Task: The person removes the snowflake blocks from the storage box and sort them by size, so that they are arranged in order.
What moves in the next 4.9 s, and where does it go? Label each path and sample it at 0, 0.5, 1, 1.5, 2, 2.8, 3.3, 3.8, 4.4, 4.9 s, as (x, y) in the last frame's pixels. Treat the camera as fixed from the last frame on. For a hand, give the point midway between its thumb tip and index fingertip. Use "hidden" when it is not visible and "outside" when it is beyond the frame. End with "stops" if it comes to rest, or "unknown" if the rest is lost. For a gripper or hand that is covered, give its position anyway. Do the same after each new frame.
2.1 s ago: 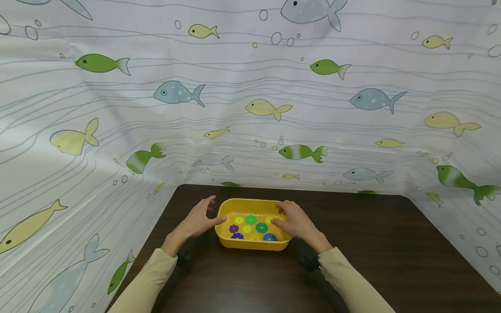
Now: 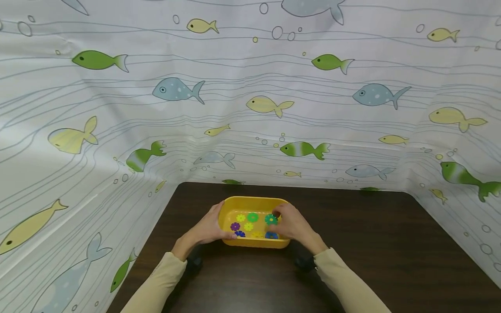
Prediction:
dark green snowflake block: (271, 220) (288, 216) (302, 218) (301, 223) (299, 226) (299, 228) hidden hidden hidden hidden
right hand: (266, 225) (285, 220) (300, 222) (298, 227) (296, 230) (286, 219) (272, 229) (268, 235) stops

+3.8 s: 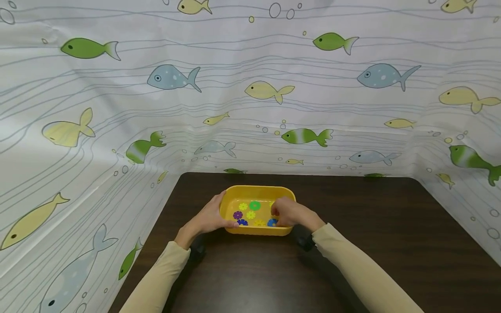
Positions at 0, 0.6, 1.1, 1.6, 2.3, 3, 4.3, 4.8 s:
light blue snowflake block: (272, 223) (272, 223) (271, 223) (271, 222) (271, 223) (271, 222) (268, 218) (280, 210)
right hand: (270, 224) (270, 226) (269, 226) (268, 225) (268, 226) (268, 225) (265, 222) (276, 214)

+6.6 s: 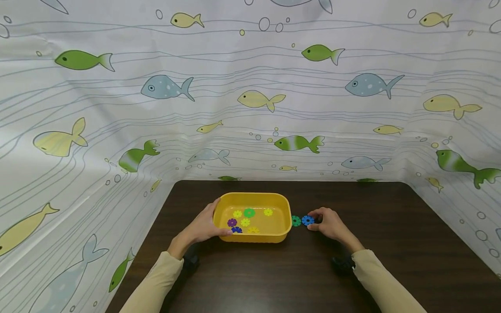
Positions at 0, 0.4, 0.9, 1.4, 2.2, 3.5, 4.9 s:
right hand: (305, 224) (306, 224) (307, 221) (294, 211) (256, 219) (247, 232) (251, 235)

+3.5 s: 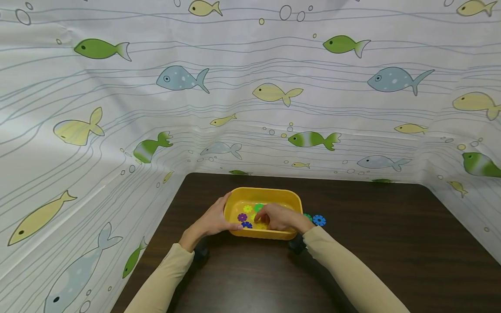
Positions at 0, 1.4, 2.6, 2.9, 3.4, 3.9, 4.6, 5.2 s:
large yellow snowflake block: hidden (264, 226) (269, 216) (276, 214) (295, 211) (318, 213) (332, 219) (333, 221)
right hand: (257, 228) (261, 231) (264, 219) (271, 217) (291, 215) (313, 217) (329, 222) (331, 224)

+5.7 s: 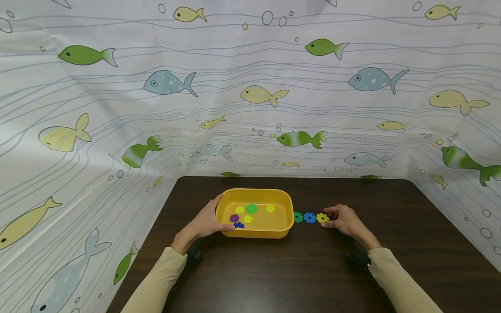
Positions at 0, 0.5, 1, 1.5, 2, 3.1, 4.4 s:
light green snowflake block: (251, 209) (251, 209) (251, 209) (251, 209) (251, 209) (251, 211) (269, 206)
right hand: (320, 220) (310, 209) (280, 209) (255, 209) (247, 212) (247, 217) (266, 210)

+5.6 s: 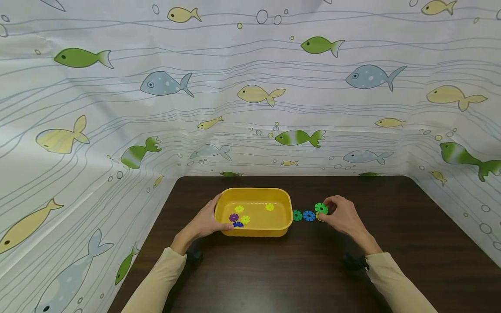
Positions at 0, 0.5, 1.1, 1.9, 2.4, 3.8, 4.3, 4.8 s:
light green snowflake block: (321, 209) (335, 214) stops
right hand: (319, 212) (333, 217) (334, 219) (335, 216) (313, 209) (236, 226) (232, 229) (229, 230)

